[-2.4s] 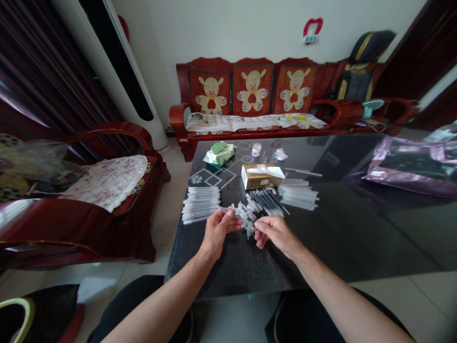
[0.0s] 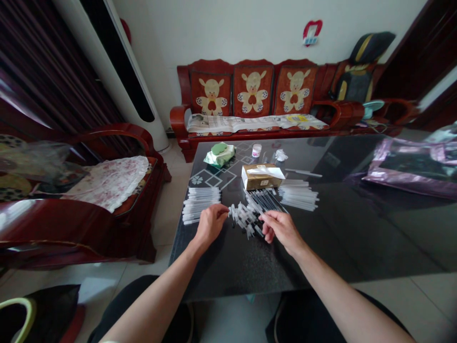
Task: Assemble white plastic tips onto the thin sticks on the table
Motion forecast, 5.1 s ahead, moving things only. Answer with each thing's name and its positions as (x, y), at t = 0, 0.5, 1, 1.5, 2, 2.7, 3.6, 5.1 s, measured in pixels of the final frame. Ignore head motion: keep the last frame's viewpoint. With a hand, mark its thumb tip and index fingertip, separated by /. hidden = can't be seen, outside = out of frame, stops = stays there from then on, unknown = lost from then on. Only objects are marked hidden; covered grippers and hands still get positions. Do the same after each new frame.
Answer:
translucent pen barrel: (256, 214) (257, 215) (257, 215) (247, 213) (244, 217) stops
left hand: (228, 214)/(231, 212) (244, 226)/(244, 224) (242, 226)/(243, 227) (222, 203)/(223, 202) (227, 205)/(228, 206) (226, 207)/(226, 203) stops
right hand: (263, 214)/(259, 218) (263, 214)/(261, 220) (263, 214)/(261, 221) (262, 218)/(257, 223) (258, 223)/(255, 230) stops

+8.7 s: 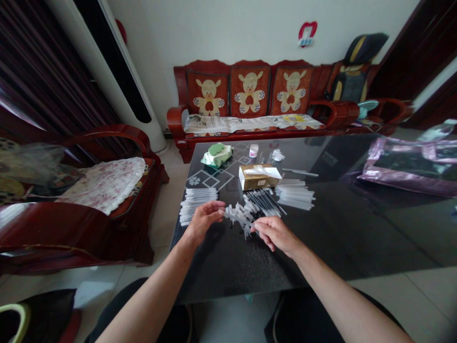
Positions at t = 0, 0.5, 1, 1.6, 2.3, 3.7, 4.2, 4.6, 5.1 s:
left hand: (223, 210)/(224, 205) (224, 211)/(224, 205) (224, 211)/(224, 204) (224, 212)/(223, 204) (224, 212)/(225, 207) (223, 207)/(225, 214) stops
right hand: (256, 223)/(253, 232) (255, 223)/(253, 232) (255, 223)/(252, 231) (255, 223)/(252, 232) (256, 224)/(252, 231) (255, 225)/(251, 232) (255, 224)/(251, 232) (255, 224)/(252, 231) (255, 222)/(253, 222)

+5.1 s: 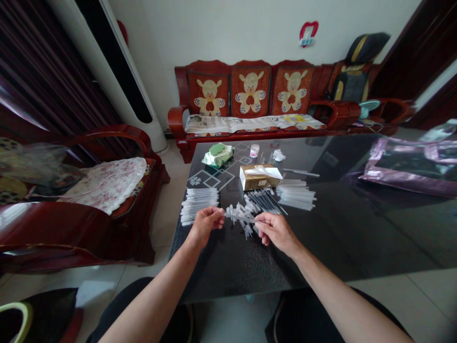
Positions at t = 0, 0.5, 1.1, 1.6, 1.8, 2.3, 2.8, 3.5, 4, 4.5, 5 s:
translucent pen barrel: (241, 218) (242, 217) (244, 219) (243, 217) (244, 217) (246, 217) (255, 222) (263, 240) (265, 239) (268, 238) (270, 235)
small translucent pen cap: hidden hidden hidden hidden hidden (221, 209) (222, 210) (224, 211) (230, 217) (231, 219) (233, 220)
left hand: (225, 210)/(223, 214) (226, 211)/(223, 216) (229, 213)/(225, 217) (224, 209)/(222, 214) (224, 209)/(222, 214) (221, 207)/(217, 212) (221, 206)/(218, 211) (229, 211)/(227, 215) (235, 219)/(232, 220) stops
right hand: (256, 223)/(254, 223) (258, 217)/(256, 226) (261, 215)/(261, 231) (262, 214)/(262, 229) (262, 215)/(262, 229) (263, 214)/(262, 228) (266, 214)/(266, 215) (257, 217)/(253, 222) (259, 217)/(254, 222) (260, 216)/(256, 220) (265, 212)/(263, 217)

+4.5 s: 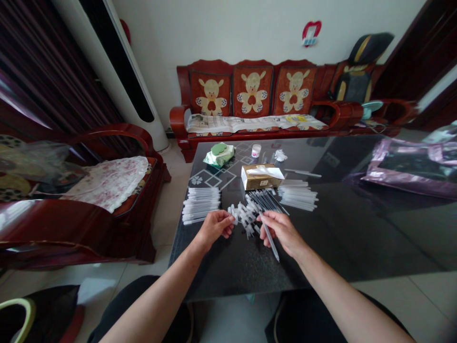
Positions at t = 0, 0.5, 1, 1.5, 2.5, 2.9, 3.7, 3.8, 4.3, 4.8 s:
translucent pen barrel: (270, 238) (272, 235) (272, 230) (258, 218) (242, 225) (242, 227) (244, 232) (240, 229) (202, 200) (204, 201)
left hand: (237, 217)/(234, 221) (238, 218)/(236, 220) (242, 221)/(241, 225) (241, 220)/(240, 224) (233, 212)/(235, 218) (232, 213)/(235, 218) (242, 232)/(248, 233) (233, 226)/(238, 227) (199, 205)/(202, 205) (199, 208)/(203, 206)
right hand: (262, 216)/(258, 220) (267, 212)/(265, 217) (271, 208)/(271, 216) (274, 208)/(274, 210) (250, 228)/(254, 242) (250, 230)/(251, 243) (249, 232)/(253, 244) (252, 228)/(254, 239) (261, 222)/(260, 230) (295, 203)/(292, 209)

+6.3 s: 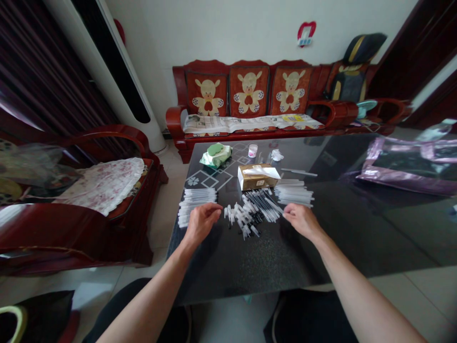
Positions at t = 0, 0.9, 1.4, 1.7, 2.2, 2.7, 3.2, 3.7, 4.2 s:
translucent pen barrel: (275, 206) (222, 213) (216, 208) (219, 209) (219, 211) (219, 211) (238, 222) (228, 212) (227, 213)
thin pen refill: hidden (280, 209) (272, 219) (266, 231) (263, 233) (260, 232) (255, 228) hidden hidden
left hand: (221, 211)/(223, 210) (225, 210)/(225, 212) (213, 206)/(214, 205) (209, 205)/(210, 204) (213, 205)/(214, 205) (220, 209)/(220, 209) (227, 216)/(227, 214) (217, 212)/(217, 209) (221, 215)/(220, 212)
right hand: (284, 214)/(285, 216) (286, 211)/(286, 214) (275, 221)/(277, 223) (269, 232)/(272, 235) (267, 235)/(269, 237) (263, 234)/(266, 236) (257, 221)/(258, 222) (263, 225)/(262, 228) (256, 231)/(256, 231)

